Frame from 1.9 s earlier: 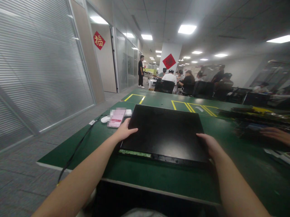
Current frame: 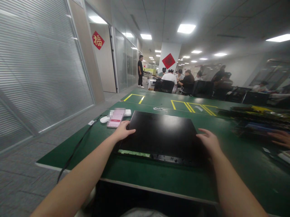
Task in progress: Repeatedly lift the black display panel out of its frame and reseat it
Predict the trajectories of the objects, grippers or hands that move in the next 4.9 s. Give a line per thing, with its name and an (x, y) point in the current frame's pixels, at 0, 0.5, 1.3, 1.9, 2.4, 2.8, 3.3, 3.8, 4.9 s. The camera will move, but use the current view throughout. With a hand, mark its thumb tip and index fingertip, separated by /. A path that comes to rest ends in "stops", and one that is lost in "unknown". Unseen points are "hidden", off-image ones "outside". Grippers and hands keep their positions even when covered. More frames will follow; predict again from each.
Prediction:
left hand: (135, 130)/(133, 124) (135, 131)/(131, 125) (133, 122)/(132, 118) (133, 127)/(132, 121) (135, 128)/(133, 125) (136, 129)/(134, 127) (135, 131)/(133, 127) (133, 131)/(131, 126) (136, 138)/(138, 127)
right hand: (197, 135)/(198, 130) (197, 136)/(197, 133) (198, 134)/(196, 132) (197, 135)/(195, 134) (198, 135)/(196, 134) (197, 136)/(196, 135) (197, 136)/(195, 136) (197, 136)/(196, 137) (193, 136)/(190, 133)

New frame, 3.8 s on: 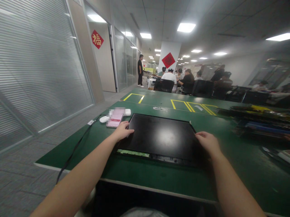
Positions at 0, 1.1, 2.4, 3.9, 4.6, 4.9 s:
left hand: (133, 131)/(131, 126) (136, 138)/(137, 127) (137, 152)/(147, 139) (135, 151)/(137, 147) (135, 149)/(141, 148) (135, 149)/(139, 149)
right hand: (197, 136)/(195, 136) (192, 136)/(190, 133) (190, 139)/(186, 134) stops

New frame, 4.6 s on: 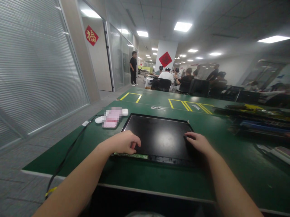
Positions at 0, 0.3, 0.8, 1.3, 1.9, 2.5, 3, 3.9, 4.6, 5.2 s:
left hand: (133, 151)/(139, 149) (133, 150)/(137, 151) (132, 150)/(135, 151) (132, 150)/(132, 153) (131, 150)/(132, 153) (126, 130)/(127, 129) (123, 130)/(127, 128) (127, 126)/(127, 116) (127, 126)/(127, 118) (130, 129)/(129, 120)
right hand: (188, 139)/(185, 135) (188, 138)/(185, 135) (190, 137)/(186, 135) (193, 137)/(190, 135) (192, 137)/(190, 135) (194, 139)/(192, 136) (195, 141)/(192, 139) (199, 142)/(193, 137) stops

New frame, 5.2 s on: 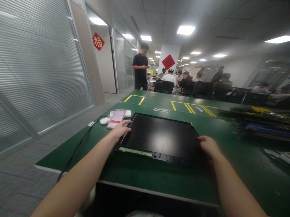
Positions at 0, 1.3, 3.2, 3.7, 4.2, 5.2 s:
black display panel: (162, 135) (161, 134) (165, 128) (166, 127) (165, 127) (164, 130)
left hand: (133, 130)/(132, 121) (135, 128)/(133, 121) (135, 124)/(134, 117) (138, 126)/(135, 116) (138, 127)/(134, 117) (139, 129)/(134, 121)

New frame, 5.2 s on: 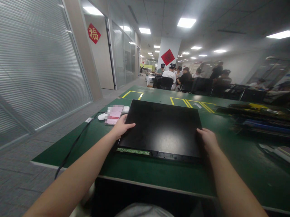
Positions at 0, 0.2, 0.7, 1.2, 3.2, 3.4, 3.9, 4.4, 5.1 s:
black display panel: (163, 126) (163, 126) (163, 126) (163, 126) (163, 131) (162, 132) stops
left hand: (137, 125)/(132, 117) (137, 125)/(132, 117) (137, 124)/(132, 117) (136, 125)/(132, 117) (135, 127)/(130, 123) stops

